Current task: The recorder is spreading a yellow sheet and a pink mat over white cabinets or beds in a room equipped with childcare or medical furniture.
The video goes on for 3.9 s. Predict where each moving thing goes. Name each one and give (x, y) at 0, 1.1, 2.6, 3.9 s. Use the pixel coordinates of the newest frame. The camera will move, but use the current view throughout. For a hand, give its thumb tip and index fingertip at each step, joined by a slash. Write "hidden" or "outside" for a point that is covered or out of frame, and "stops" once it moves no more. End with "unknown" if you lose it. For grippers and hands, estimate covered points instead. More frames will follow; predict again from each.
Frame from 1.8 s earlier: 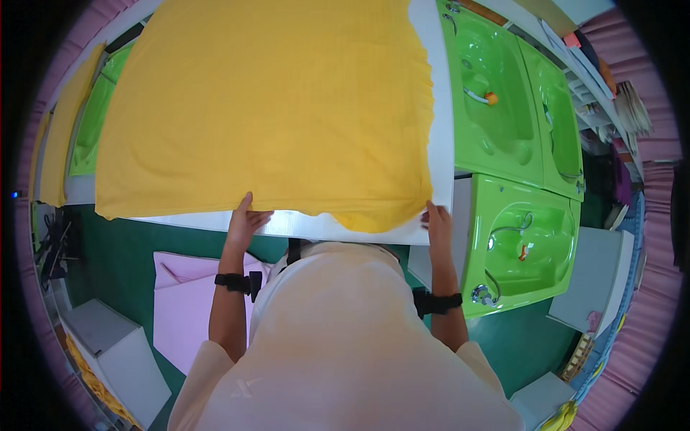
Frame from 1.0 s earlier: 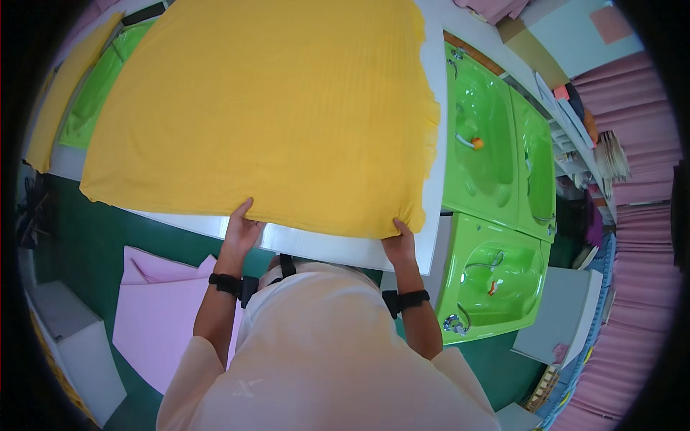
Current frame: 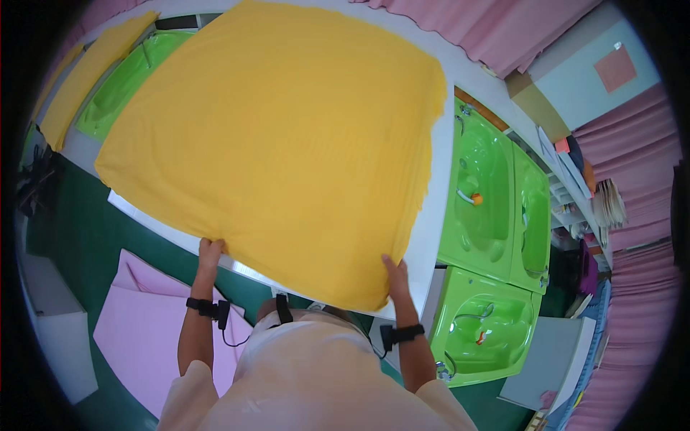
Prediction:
yellow sheet-covered mat: (291, 145) (285, 147) (259, 135) (257, 130)
left hand: (220, 237)/(221, 235) (228, 290)/(237, 290) (171, 206)/(178, 207) (192, 187)/(202, 182)
right hand: (384, 254)/(382, 249) (366, 196)/(358, 197) (368, 229)/(360, 228) (377, 231)/(375, 225)

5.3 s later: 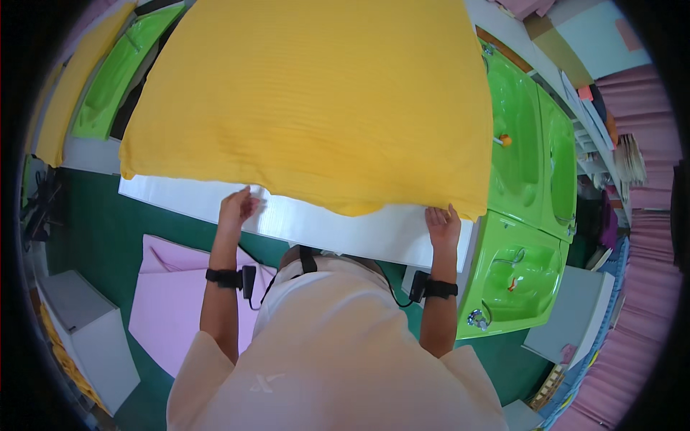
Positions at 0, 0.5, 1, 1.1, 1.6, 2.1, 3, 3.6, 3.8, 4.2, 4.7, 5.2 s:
yellow sheet-covered mat: (318, 86) (350, 90) (359, 96) (365, 95) (358, 97) (366, 97) (384, 105) (363, 101) (380, 104) (363, 102) (308, 124) (280, 125)
left hand: (249, 181)/(256, 187) (306, 167)/(310, 157) (306, 189)/(306, 179) (306, 182)/(307, 175) (287, 174)/(289, 180) (272, 176)/(281, 180) (279, 169)/(286, 166) (283, 181)/(278, 191) (277, 177)/(279, 185) (267, 177)/(272, 186) (169, 149)/(161, 145) (210, 259)/(220, 258)
right hand: (449, 201)/(441, 199) (445, 196)/(446, 184) (472, 208)/(466, 203) (476, 206)/(471, 200) (464, 213)/(461, 207) (474, 207)/(468, 204) (435, 216)/(416, 208) (436, 224)/(431, 227) (463, 196)/(474, 200) (431, 222)/(438, 222) (266, 291)/(263, 272) (410, 208)/(403, 207)

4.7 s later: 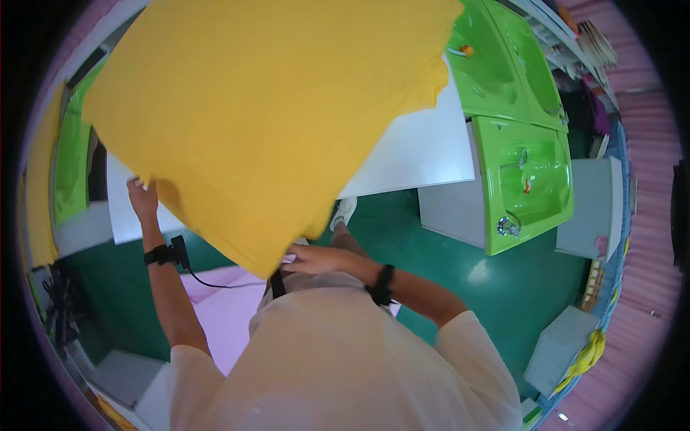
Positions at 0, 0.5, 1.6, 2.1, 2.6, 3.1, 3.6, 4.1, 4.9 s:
yellow sheet-covered mat: (270, 92) (242, 100) (212, 89) (212, 109) (207, 104) (275, 94) (274, 71) (317, 61) (325, 59)
left hand: (148, 174)/(139, 174) (221, 257)/(231, 253) (124, 241)/(126, 228) (119, 226)/(127, 223) (126, 225)/(122, 231) (131, 215)/(126, 223) (142, 212)/(130, 214) (179, 187)/(171, 189) (177, 195)/(169, 194)
right hand: (287, 266)/(278, 250) (398, 130)/(391, 133) (321, 135)/(320, 126) (307, 174)/(305, 172) (353, 138)/(346, 134) (417, 175)/(421, 179) (435, 130)/(433, 133) (436, 147)/(436, 147) (459, 144)/(457, 136)

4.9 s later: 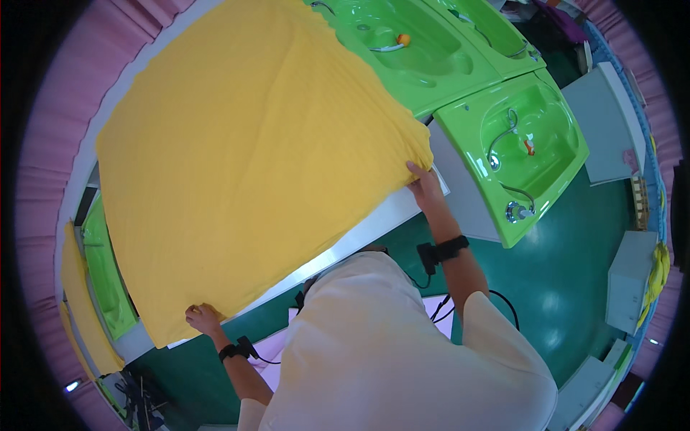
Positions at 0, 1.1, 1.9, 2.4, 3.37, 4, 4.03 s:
yellow sheet-covered mat: (248, 151) (215, 175) (191, 177) (186, 174) (216, 172) (234, 176) (233, 177)
left hand: (199, 303)/(192, 304) (223, 317)/(212, 318) (171, 334)/(176, 326) (167, 333)/(168, 323) (183, 326)/(177, 326) (259, 303)/(251, 298) (255, 303)/(247, 297)
right hand: (410, 163)/(409, 151) (429, 165)/(444, 157) (413, 200)/(437, 202) (393, 207)/(406, 209) (430, 174)/(458, 158) (383, 232)/(397, 212) (377, 237)/(389, 221)

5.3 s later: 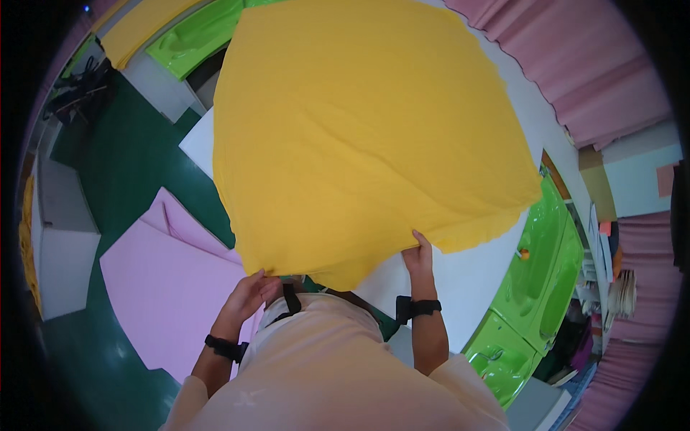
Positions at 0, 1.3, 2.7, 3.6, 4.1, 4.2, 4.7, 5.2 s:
yellow sheet-covered mat: (361, 129) (340, 132) (351, 129) (354, 129) (360, 130) (362, 127) (369, 136) (378, 152)
left hand: (263, 270)/(274, 271) (203, 215)/(194, 217) (198, 147)/(202, 143) (237, 154)/(245, 152) (193, 136)/(194, 143) (197, 129)/(195, 139) (189, 126)/(196, 127) (210, 170)/(202, 183)
right hand: (414, 228)/(412, 218) (434, 247)/(438, 249) (426, 244)/(430, 232) (425, 245)/(426, 228) (395, 237)/(376, 234) (384, 228)/(371, 221) (377, 227)/(374, 213) (453, 276)/(448, 276)

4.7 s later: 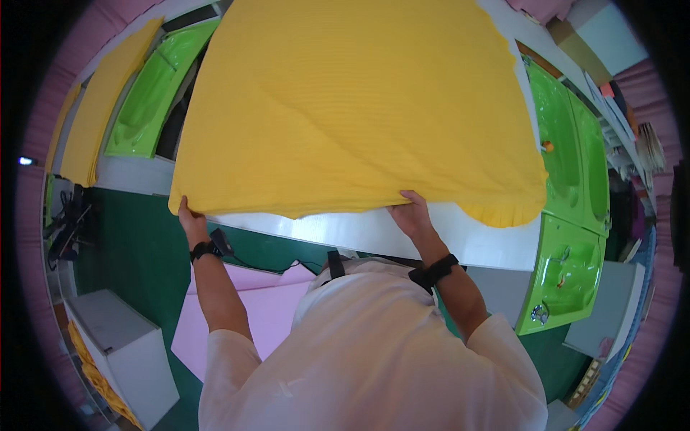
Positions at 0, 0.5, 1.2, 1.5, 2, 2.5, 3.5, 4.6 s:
yellow sheet-covered mat: (350, 108) (367, 118) (413, 132) (429, 133) (435, 137) (432, 155) (419, 128) (398, 128)
left hand: (183, 193)/(189, 189) (223, 219)/(222, 234) (302, 214)/(298, 222) (297, 212)/(294, 218) (333, 199)/(333, 200) (353, 224)/(354, 221) (262, 208)/(263, 229) (317, 333)/(320, 341)
right hand: (404, 187)/(394, 176) (496, 198)/(490, 201) (489, 221)/(480, 217) (518, 217)/(515, 221) (522, 213)/(518, 202) (519, 256)/(519, 253) (496, 251)/(494, 250) (497, 240)/(490, 238)

